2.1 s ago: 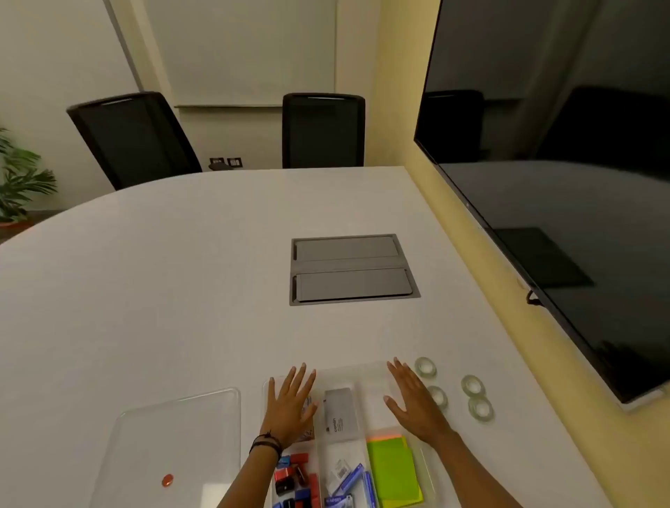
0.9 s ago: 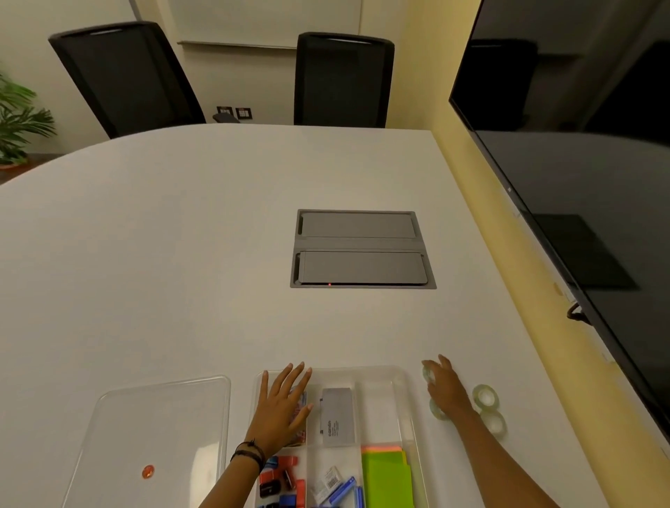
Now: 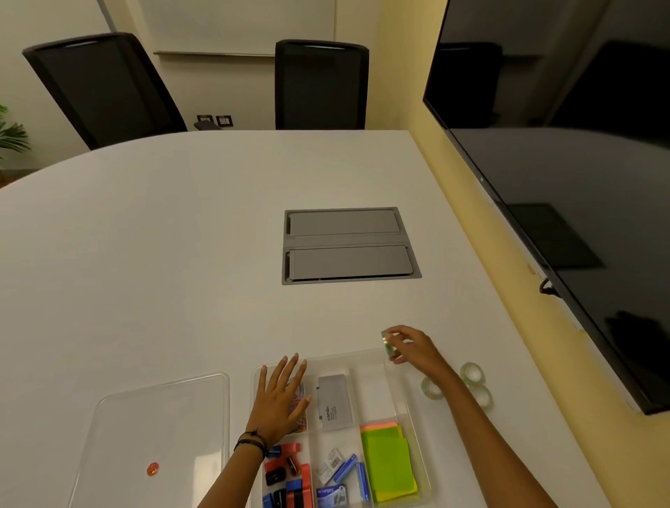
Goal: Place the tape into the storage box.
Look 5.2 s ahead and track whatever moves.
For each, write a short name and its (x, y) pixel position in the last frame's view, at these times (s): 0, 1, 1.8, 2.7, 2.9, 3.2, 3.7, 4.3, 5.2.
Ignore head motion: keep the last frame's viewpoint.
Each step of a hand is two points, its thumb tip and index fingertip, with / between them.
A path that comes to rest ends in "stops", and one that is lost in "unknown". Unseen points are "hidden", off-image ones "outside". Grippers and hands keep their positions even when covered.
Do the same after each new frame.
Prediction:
clear tape roll: (389, 344) (360, 371) (361, 377) stops
clear tape roll: (432, 388) (432, 388) hidden (423, 394) (426, 379) (398, 349) (374, 380) stops
right hand: (386, 335)/(383, 334) (354, 371)/(363, 362) (427, 373)/(421, 359) (435, 398)/(421, 377) (424, 388)/(425, 368) (390, 358)/(395, 339) (378, 386)/(369, 367) (384, 372)/(372, 357) (467, 420)/(464, 398)

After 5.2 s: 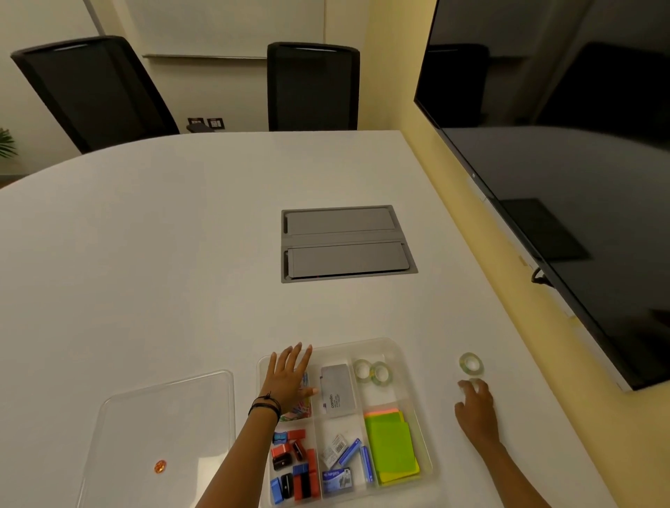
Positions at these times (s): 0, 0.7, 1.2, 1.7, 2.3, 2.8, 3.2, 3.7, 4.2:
clear tape roll: (474, 385) (462, 394) (390, 365) (371, 389) (369, 395) stops
clear tape roll: (471, 363) (471, 363) (471, 363) (471, 363) (471, 363) (469, 362) (451, 369) (436, 379) (423, 365)
right hand: (466, 407)/(463, 386) (455, 403)/(462, 389) (387, 353)/(389, 357) (362, 395)/(371, 381) (392, 369)/(384, 364) (465, 371)/(471, 359) (452, 390)/(452, 376) (441, 395)/(431, 372) (417, 371)/(420, 359)

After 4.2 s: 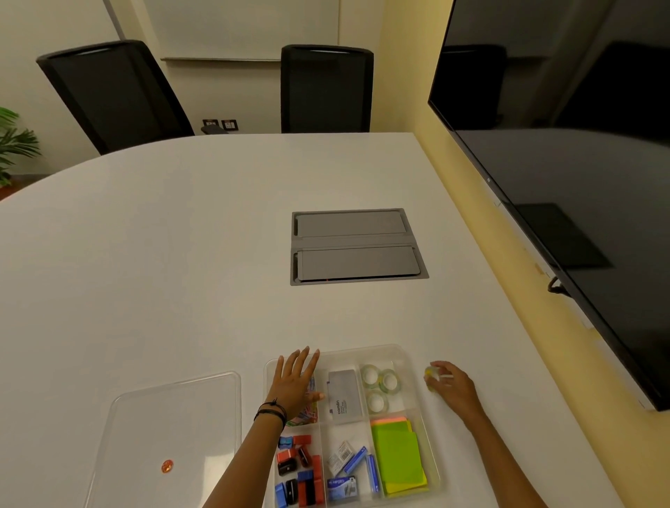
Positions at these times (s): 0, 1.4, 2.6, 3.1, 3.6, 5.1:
clear tape roll: (432, 374) (385, 379) (376, 375) (373, 374) (371, 373) hidden
right hand: (426, 380)/(429, 367) (389, 377)/(383, 370) (377, 381)/(371, 358) (371, 378)/(362, 371) (373, 379)/(368, 363) (375, 376)/(371, 361)

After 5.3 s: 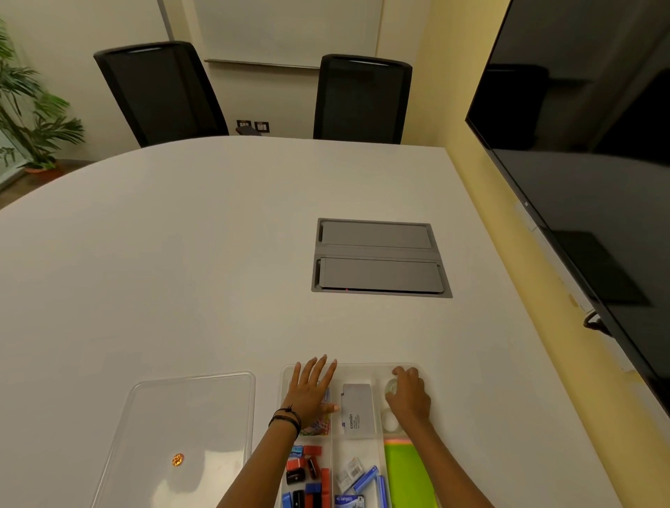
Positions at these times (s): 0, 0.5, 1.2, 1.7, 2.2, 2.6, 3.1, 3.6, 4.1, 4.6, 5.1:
left hand: (343, 410)/(333, 360) (340, 405)/(333, 359) (339, 404)/(333, 359) (339, 404)/(333, 360) (339, 404)/(333, 359) (340, 404)/(334, 359) (345, 423)/(333, 366) (340, 403)/(332, 359) (342, 435)/(332, 375) (341, 397)/(338, 359) (249, 415)/(253, 394)
right hand: (392, 390)/(395, 371) (404, 410)/(404, 386) (406, 408)/(403, 415) (394, 415)/(395, 413) (404, 410)/(405, 412) (410, 404)/(402, 409) (392, 395)/(383, 377) (398, 395)/(385, 385) (385, 394)/(387, 372) (406, 410)/(400, 392) (336, 436)/(323, 426)

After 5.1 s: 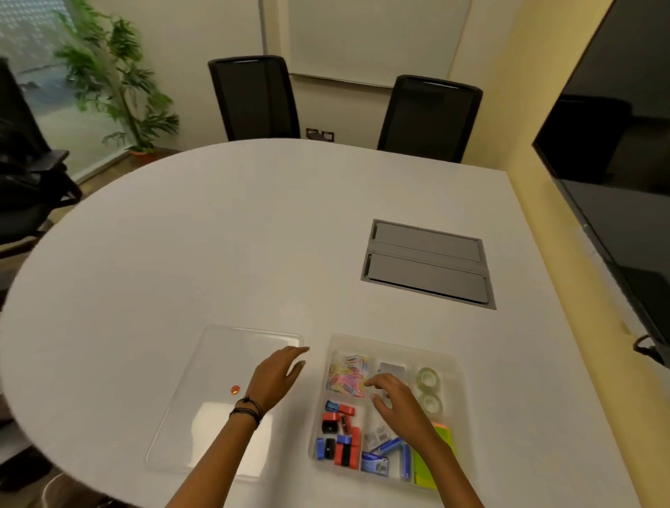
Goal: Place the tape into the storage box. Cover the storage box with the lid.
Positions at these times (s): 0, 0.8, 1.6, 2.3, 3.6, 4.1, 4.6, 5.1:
clear plastic lid with red sticker: (230, 397) (245, 399) (244, 391) (236, 332) (398, 417) (387, 419) (387, 420) (385, 424)
left hand: (302, 359)/(307, 344) (175, 427)/(163, 413) (159, 409)/(160, 399) (153, 319)/(147, 312) (334, 341)/(335, 330) (328, 349)/(327, 337) (327, 344)/(327, 336) (332, 334)/(333, 338)
right hand: (373, 393)/(363, 383) (279, 451)/(274, 436) (272, 433)/(272, 417) (382, 362)/(376, 342) (483, 387)/(479, 387) (463, 389)/(462, 389) (459, 385)/(458, 384) (458, 373)/(456, 375)

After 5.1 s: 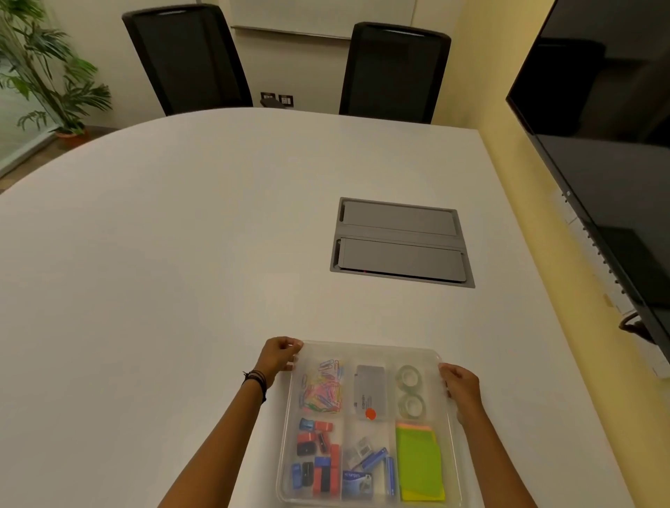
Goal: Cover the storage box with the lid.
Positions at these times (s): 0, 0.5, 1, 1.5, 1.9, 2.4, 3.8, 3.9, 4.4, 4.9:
clear plastic lid with red sticker: (368, 422) (366, 413) (366, 413) (365, 413) (365, 415) (366, 413) (364, 384) stops
clear compartment storage box with stationery: (368, 425) (368, 425) (368, 425) (368, 425) (368, 425) (368, 425) (364, 388) stops
left hand: (301, 343)/(301, 347) (309, 331)/(299, 341) (311, 332)/(305, 345) (345, 350)/(353, 332) (348, 352)/(356, 332) (351, 352)/(355, 334) (293, 338)/(294, 331) (294, 335)/(295, 330) (289, 370)/(293, 371) (290, 373)/(292, 372)
right hand: (440, 368)/(438, 370) (429, 350)/(438, 366) (426, 349)/(431, 364) (431, 352)/(423, 351) (432, 351)/(424, 351) (417, 376)/(416, 350) (432, 359)/(432, 365) (431, 357)/(430, 364) (438, 397)/(435, 408) (439, 397)/(433, 409)

